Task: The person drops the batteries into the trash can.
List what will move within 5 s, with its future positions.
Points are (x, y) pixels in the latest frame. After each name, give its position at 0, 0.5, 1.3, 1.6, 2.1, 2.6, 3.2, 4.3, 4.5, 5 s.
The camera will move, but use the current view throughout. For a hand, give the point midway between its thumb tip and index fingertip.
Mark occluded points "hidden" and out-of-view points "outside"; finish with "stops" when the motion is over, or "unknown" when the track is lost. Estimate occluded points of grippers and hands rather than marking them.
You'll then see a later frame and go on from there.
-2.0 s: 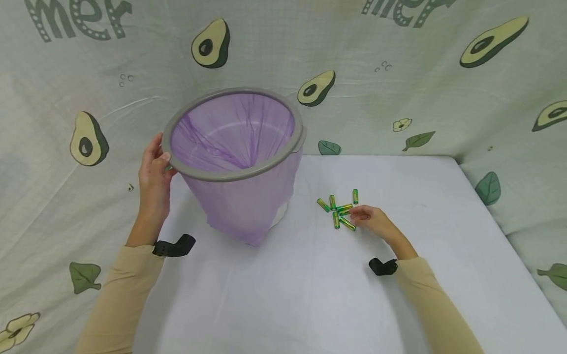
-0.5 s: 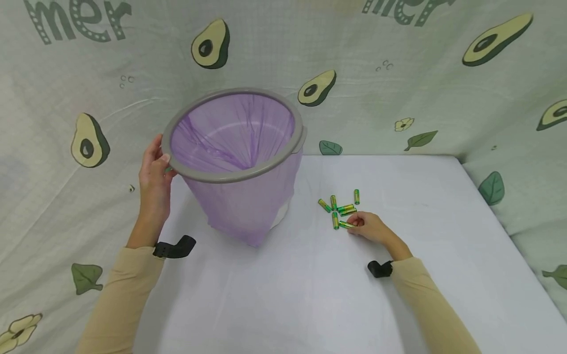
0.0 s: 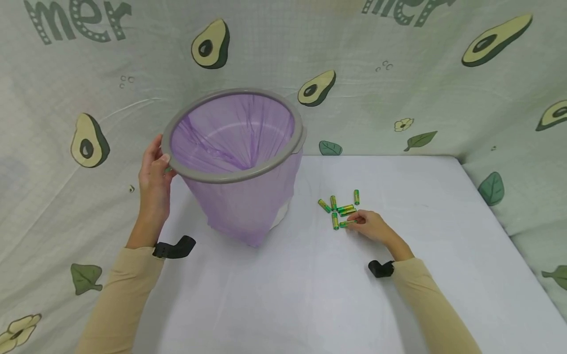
green and yellow battery: (347, 224) (351, 217) (350, 198) (346, 188) (334, 171) (315, 148) (269, 134) (207, 137) hidden hidden
right hand: (352, 225) (355, 218) (354, 200) (351, 190) (337, 170) (316, 146) (265, 130) (192, 109) (192, 108) (206, 105)

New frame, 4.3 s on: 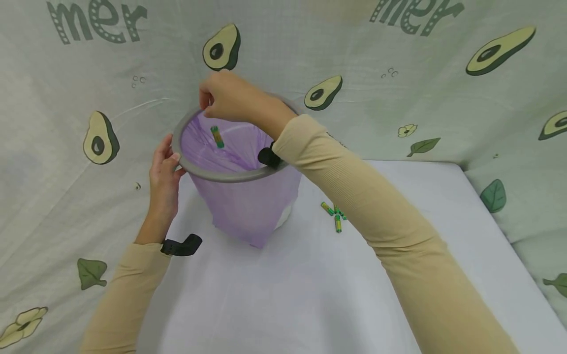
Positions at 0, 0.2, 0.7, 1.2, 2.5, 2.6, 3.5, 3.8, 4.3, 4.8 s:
right hand: (204, 109) (204, 109) (218, 106) (236, 106) (338, 158) (340, 162) (358, 190) (362, 195) (364, 201) (365, 204)

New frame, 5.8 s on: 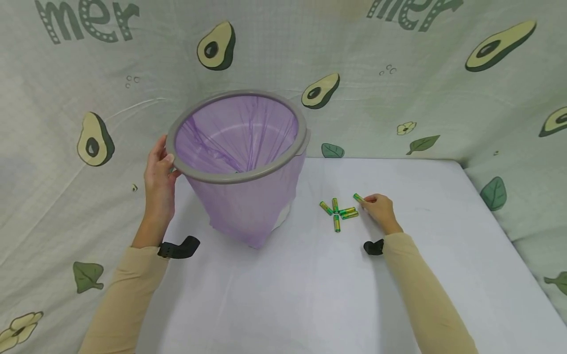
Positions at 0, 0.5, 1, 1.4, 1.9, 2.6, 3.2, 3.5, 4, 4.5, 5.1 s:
green and yellow battery: (359, 199) (361, 199) (361, 193) (362, 185) (355, 167) (342, 141) (321, 122) (309, 115) (294, 106) (273, 103) (263, 100)
right hand: (368, 203) (369, 199) (369, 192) (369, 182) (362, 162) (347, 133) (325, 110) (312, 101) (293, 92) (271, 89) (259, 86)

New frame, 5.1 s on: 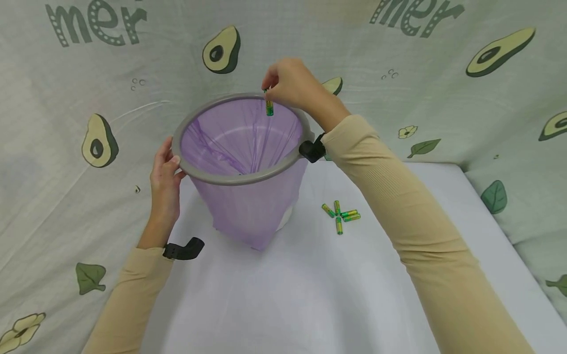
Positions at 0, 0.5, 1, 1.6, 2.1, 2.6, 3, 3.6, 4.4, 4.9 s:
green and yellow battery: (269, 103) (267, 132) (264, 161) stops
right hand: (266, 90) (261, 79) (270, 80) (284, 93) (321, 112) (340, 156) (344, 184) (350, 203) (357, 216) (358, 220)

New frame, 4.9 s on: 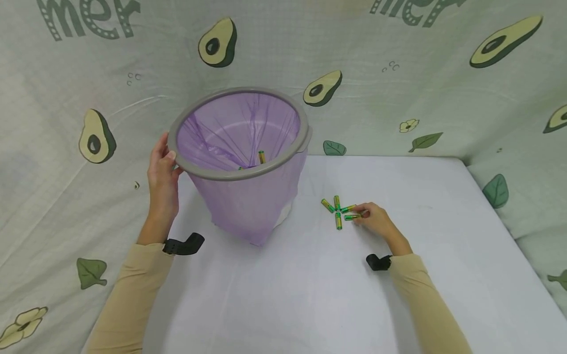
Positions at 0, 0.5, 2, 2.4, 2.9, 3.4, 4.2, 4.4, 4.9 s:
green and yellow battery: (353, 216) (353, 218) (355, 209) (352, 200) (347, 184) (337, 162) (271, 149) hidden hidden
right hand: (358, 216) (360, 222) (359, 209) (357, 199) (355, 184) (345, 159) (285, 132) (278, 134) (283, 139)

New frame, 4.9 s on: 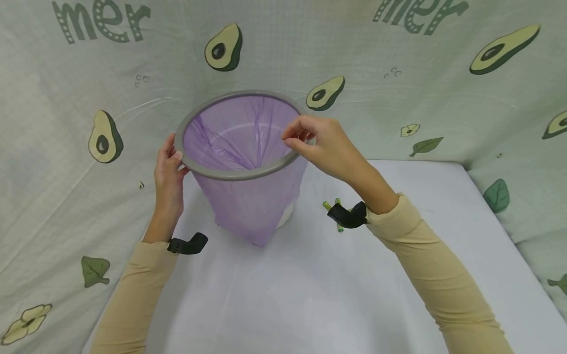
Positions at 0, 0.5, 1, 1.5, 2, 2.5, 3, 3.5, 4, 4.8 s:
right hand: (288, 140) (307, 147) (323, 163) (336, 182) (345, 194) (351, 202) (358, 206) (359, 209) (358, 212) (358, 218)

